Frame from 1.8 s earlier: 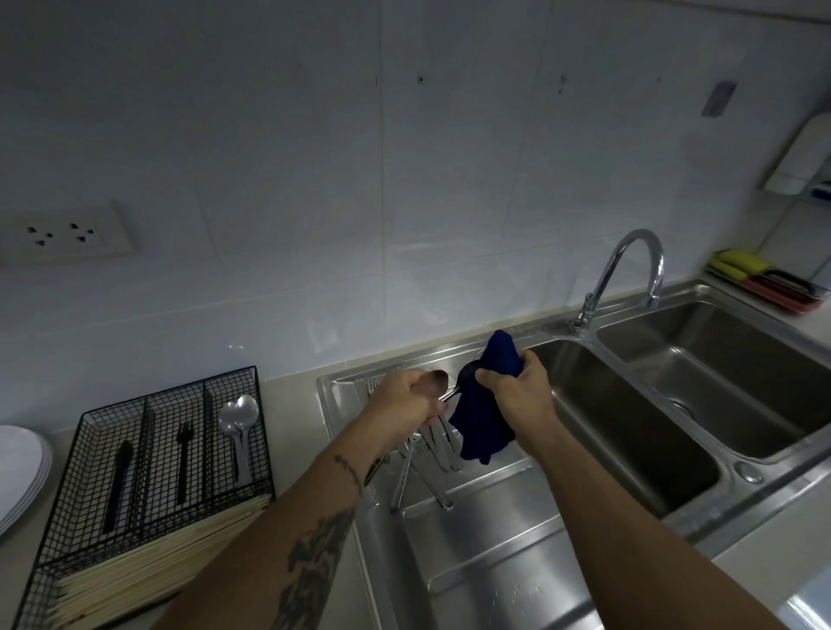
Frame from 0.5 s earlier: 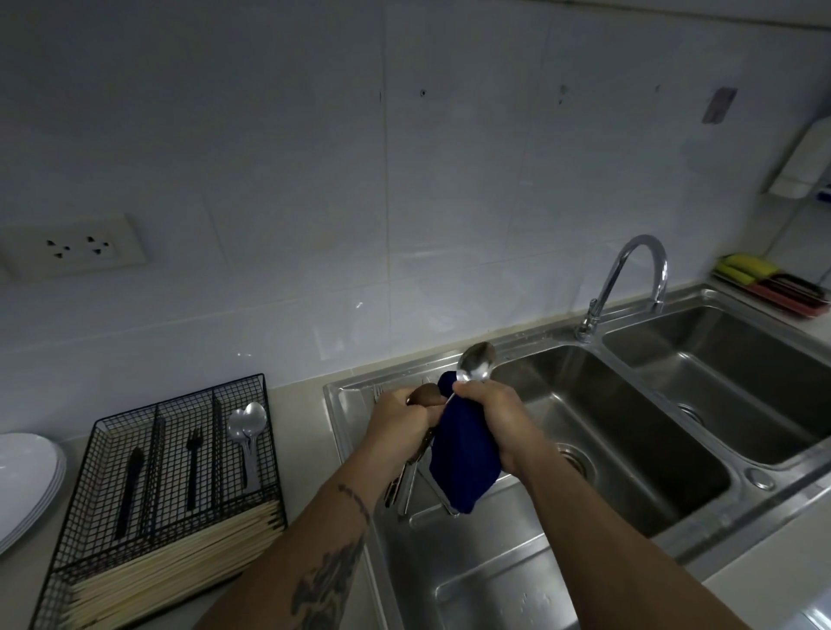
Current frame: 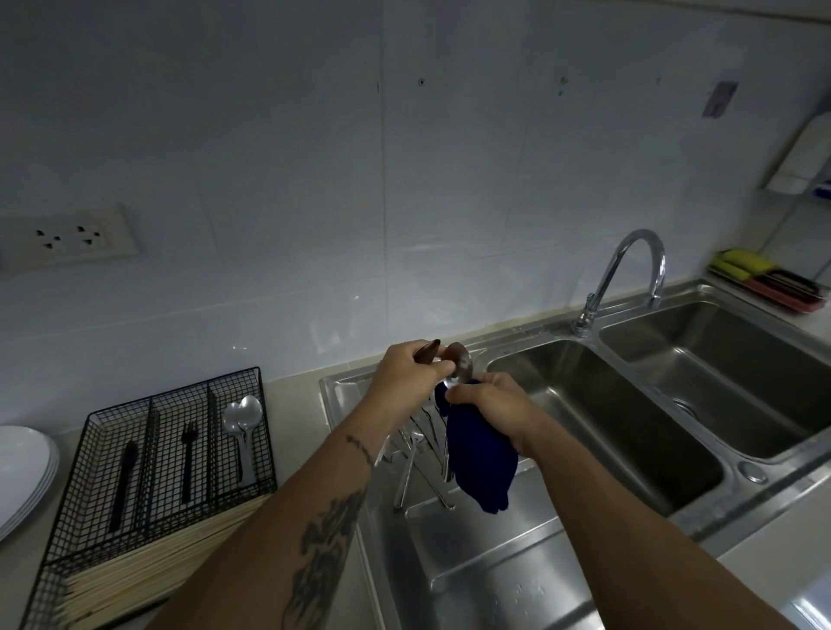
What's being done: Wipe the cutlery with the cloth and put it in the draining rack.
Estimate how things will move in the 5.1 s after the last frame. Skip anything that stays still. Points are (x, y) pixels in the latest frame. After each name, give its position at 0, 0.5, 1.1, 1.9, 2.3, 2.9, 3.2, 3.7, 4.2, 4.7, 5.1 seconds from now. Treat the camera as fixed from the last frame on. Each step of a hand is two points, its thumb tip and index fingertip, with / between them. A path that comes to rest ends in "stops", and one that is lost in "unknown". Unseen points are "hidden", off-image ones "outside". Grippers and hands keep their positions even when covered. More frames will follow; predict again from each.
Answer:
dark blue cloth: (479, 452) (461, 434) (399, 427) (323, 459) (334, 450) (348, 449) (386, 462) (445, 459) (477, 432) (485, 422) (490, 395)
pair of metal spoons: (452, 374) (414, 374) (377, 367) (219, 445) (243, 426) stops
metal fork: hidden hidden hidden hidden hidden hidden hidden hidden (396, 435) (395, 422) (457, 381)
left hand: (449, 363)/(453, 357) (414, 358)/(402, 356) (374, 370)/(371, 386) (201, 421)/(201, 413) (221, 382)/(220, 383) (244, 407)/(248, 410) (358, 418)/(362, 421) (426, 437)/(438, 402) (406, 452)/(409, 449) (396, 456)/(400, 465) (450, 392)/(454, 390)
right hand: (446, 398)/(443, 398) (442, 387)/(439, 377) (386, 403)/(393, 393) (317, 465)/(320, 416) (329, 452)/(334, 414) (352, 453)/(346, 404) (389, 467)/(380, 413) (446, 465)/(429, 439) (483, 431)/(465, 395) (496, 410)/(475, 395) (503, 386)/(493, 366)

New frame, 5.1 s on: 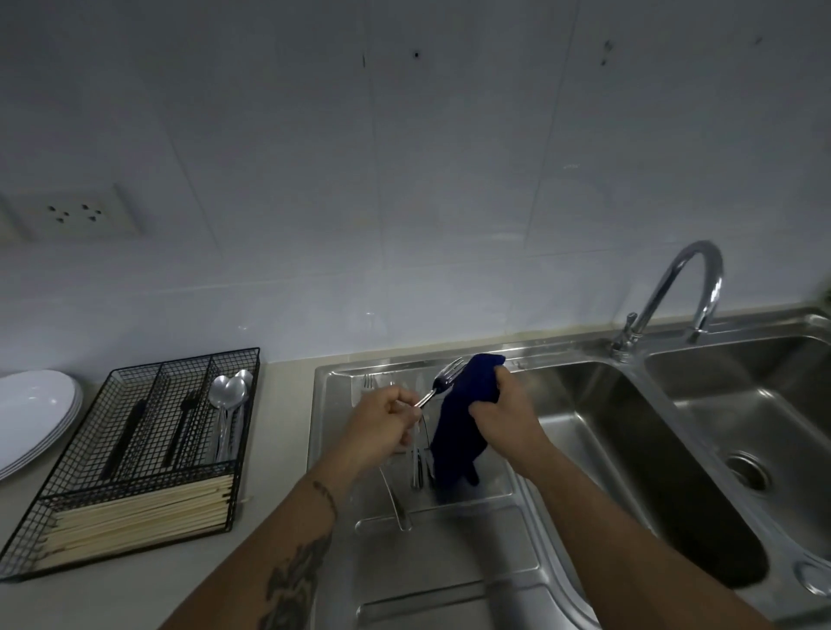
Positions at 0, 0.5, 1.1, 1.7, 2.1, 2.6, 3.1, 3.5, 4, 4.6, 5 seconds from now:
dark blue cloth: (462, 420) (429, 406) (439, 390) (488, 385) (458, 421) (444, 429) (424, 440) (396, 452) (430, 439) (419, 448) (413, 439)
metal fork: (426, 397) (398, 409) (407, 397) (415, 386) (460, 366) (437, 374) (413, 381) (383, 384) (340, 447) hidden hidden
left hand: (415, 409)/(419, 407) (392, 424)/(413, 421) (391, 413)/(402, 418) (394, 402)/(403, 411) (425, 417)/(446, 416) (433, 363)/(437, 368) (400, 363)/(403, 369) (378, 365)/(378, 372) (350, 385)/(357, 395) (368, 417)/(346, 403) (358, 403)/(353, 413)
right hand: (479, 411)/(471, 387) (443, 387)/(433, 381) (458, 366)/(475, 353) (503, 366)/(502, 354) (453, 387)/(448, 377) (439, 395)/(435, 378) (420, 415)/(420, 393) (391, 423)/(391, 413) (420, 413)/(424, 401) (415, 443)/(422, 410) (417, 427)/(410, 396)

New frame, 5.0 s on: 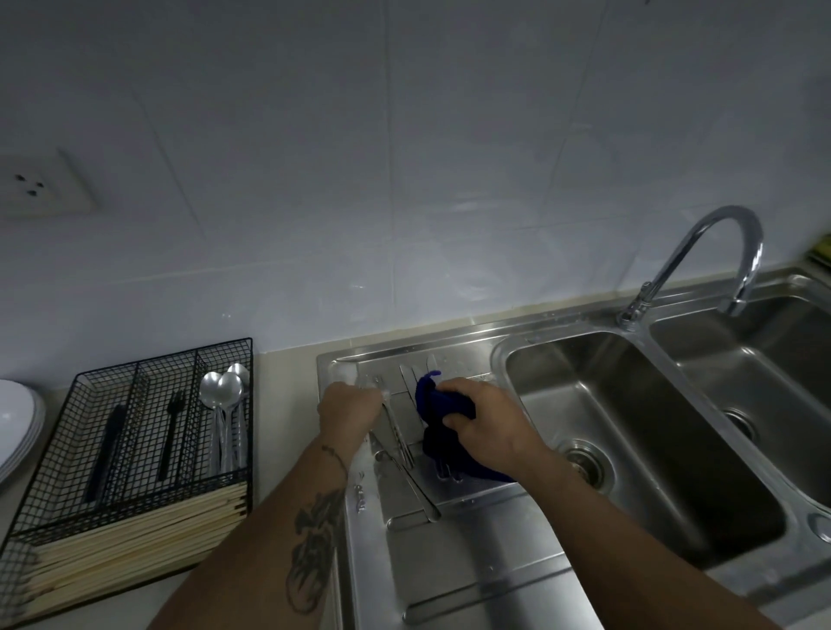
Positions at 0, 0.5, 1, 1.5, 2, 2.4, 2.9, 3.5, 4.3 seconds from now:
dark blue cloth: (445, 431) (445, 453) (451, 463) (445, 407) (473, 408) (480, 389) (462, 404) (352, 460) (324, 436)
metal fork: hidden hidden hidden (393, 378) (393, 474) (407, 414) (425, 338) (245, 394) (165, 446)
metal fork: (377, 416) (352, 406) (352, 417) (415, 396) (460, 386) (461, 400) (444, 412) (301, 409) (162, 435)
left hand: (375, 393)/(370, 405) (353, 405)/(344, 423) (346, 418)/(333, 437) (400, 405)/(409, 399) (429, 415)/(432, 411) (405, 385)/(413, 393) (429, 358)/(424, 365) (254, 366)/(256, 375) (156, 396)/(160, 395)
right hand: (449, 419)/(437, 385) (435, 419)/(449, 404) (442, 421)/(450, 411) (444, 373)/(453, 371) (488, 373)/(467, 372) (466, 371)/(472, 348) (442, 396)/(453, 364) (327, 448)/(329, 415) (298, 426)/(307, 389)

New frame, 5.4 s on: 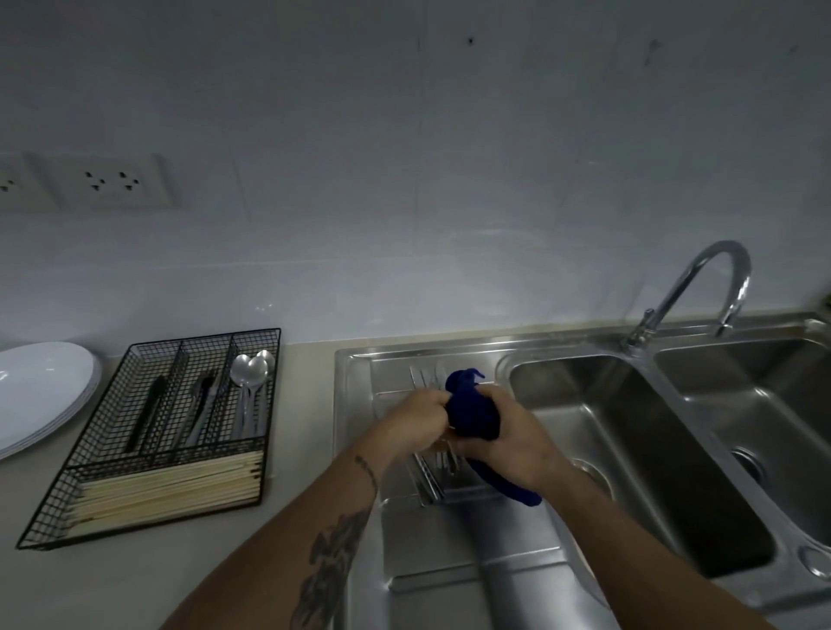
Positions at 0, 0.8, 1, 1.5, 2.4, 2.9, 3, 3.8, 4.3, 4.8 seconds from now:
dark blue cloth: (478, 422) (500, 446) (498, 451) (461, 428) (480, 442) (473, 447) (484, 458) (517, 436) (508, 438) (500, 399)
metal fork: (430, 478) (426, 463) (419, 416) (438, 411) (452, 431) (442, 374) (435, 365) (417, 425) (406, 462) (433, 445)
metal fork: hidden hidden hidden hidden hidden (430, 426) (430, 426) (438, 431) (451, 385) (456, 420)
left hand: (449, 423)/(469, 420) (428, 445)/(414, 439) (408, 429)/(418, 438) (426, 418)/(442, 419) (432, 420)/(434, 410) (432, 331)/(434, 335) (412, 327)/(418, 331) (441, 416)/(429, 398) (445, 392)/(451, 393) (464, 400)/(472, 398)
right hand: (459, 447)/(463, 401) (505, 439)/(499, 404) (502, 433)/(496, 405) (460, 403)/(472, 385) (468, 422)/(481, 395) (464, 441)/(469, 406) (471, 451)/(475, 417) (507, 425)/(515, 398) (501, 414)/(502, 394) (504, 379)/(523, 359)

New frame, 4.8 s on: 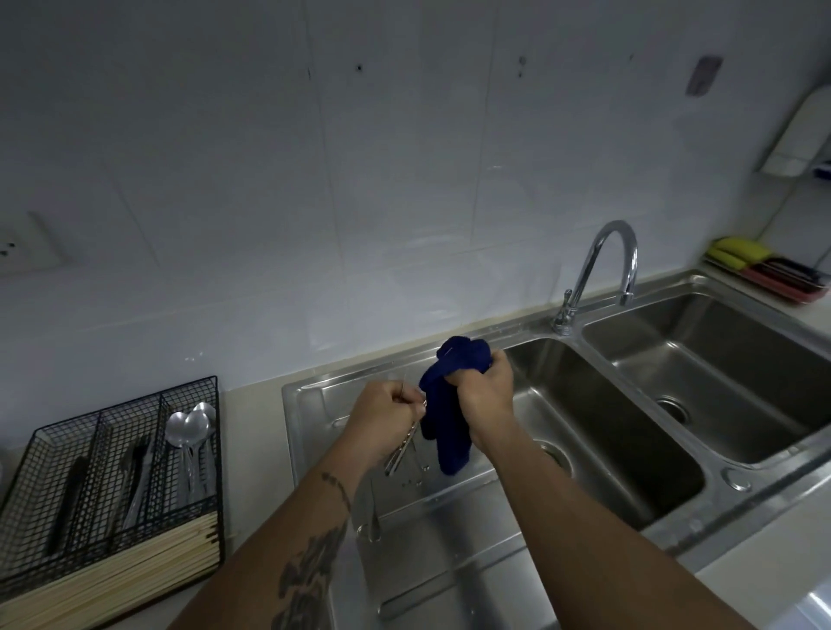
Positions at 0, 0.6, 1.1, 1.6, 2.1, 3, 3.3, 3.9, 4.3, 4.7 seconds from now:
dark blue cloth: (451, 400) (444, 408) (442, 395) (439, 426) (418, 459) (330, 457) (334, 444) (428, 436) (470, 455) (496, 451)
metal fork: (393, 460) (399, 442) (407, 319) (371, 341) (287, 341) (116, 474) (130, 494) (131, 479) stops
metal fork: (412, 430) (420, 409) (421, 407) (397, 364) (340, 390) (122, 483) (139, 487) (134, 476) stops
pair of metal table knives: hidden hidden hidden (383, 453) (383, 453) (383, 453) (383, 453) (383, 453) (383, 453) (372, 436)
left hand: (417, 408)/(424, 405) (415, 402)/(402, 389) (412, 341)/(412, 343) (369, 342)/(378, 342) (291, 351)/(303, 348) (117, 434)/(128, 431) (140, 432)/(138, 441) (333, 453)/(342, 462) (377, 487)/(374, 488) (380, 461)/(370, 470)
right hand: (451, 380)/(465, 357) (435, 387)/(437, 360) (423, 375)/(430, 348) (430, 412)/(425, 382) (407, 445)/(397, 425) (316, 449)/(310, 423) (320, 429)/(316, 404) (426, 394)/(417, 394) (451, 432)/(443, 428) (479, 425)/(468, 423)

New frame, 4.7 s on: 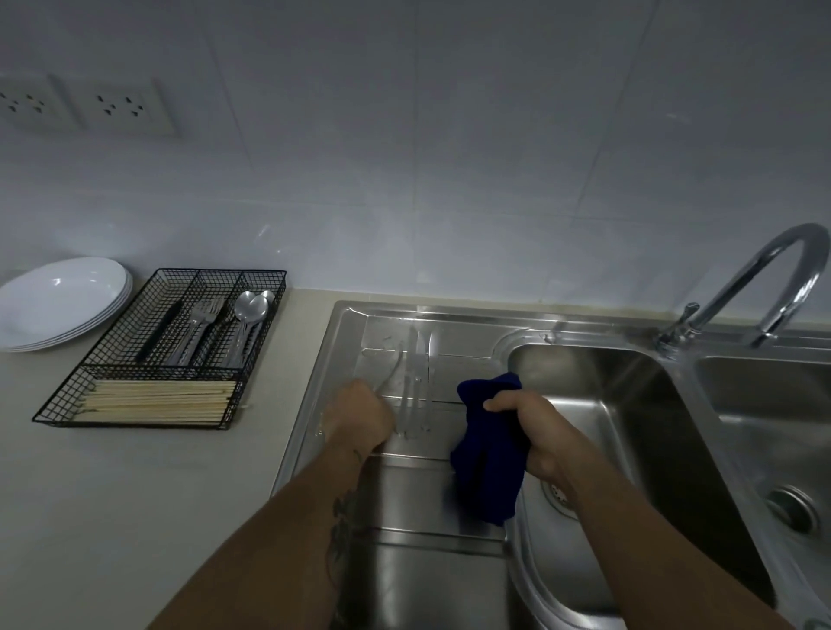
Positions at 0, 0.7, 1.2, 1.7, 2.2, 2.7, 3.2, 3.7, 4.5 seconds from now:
dark blue cloth: (491, 448) (520, 451) (509, 463) (432, 449) (397, 423) (421, 437) (421, 429) (427, 429) (411, 420)
pair of metal table knives: (392, 377) (405, 366) (417, 374) (397, 357) (415, 376) (435, 380) (443, 373) (459, 361) (450, 357)
left hand: (380, 403)/(371, 406) (410, 393)/(404, 398) (413, 400)/(404, 400) (382, 384)/(385, 384) (378, 396)/(383, 401) (395, 402)/(395, 395) (400, 398)/(402, 404) (385, 390)/(400, 398) (372, 388)/(379, 397)
right hand: (482, 413)/(476, 405) (519, 416)/(514, 403) (510, 426)/(508, 416) (433, 416)/(440, 397) (397, 386)/(420, 369) (408, 386)/(436, 371) (419, 377)/(443, 361) (427, 388)/(447, 375) (418, 384)/(435, 370)

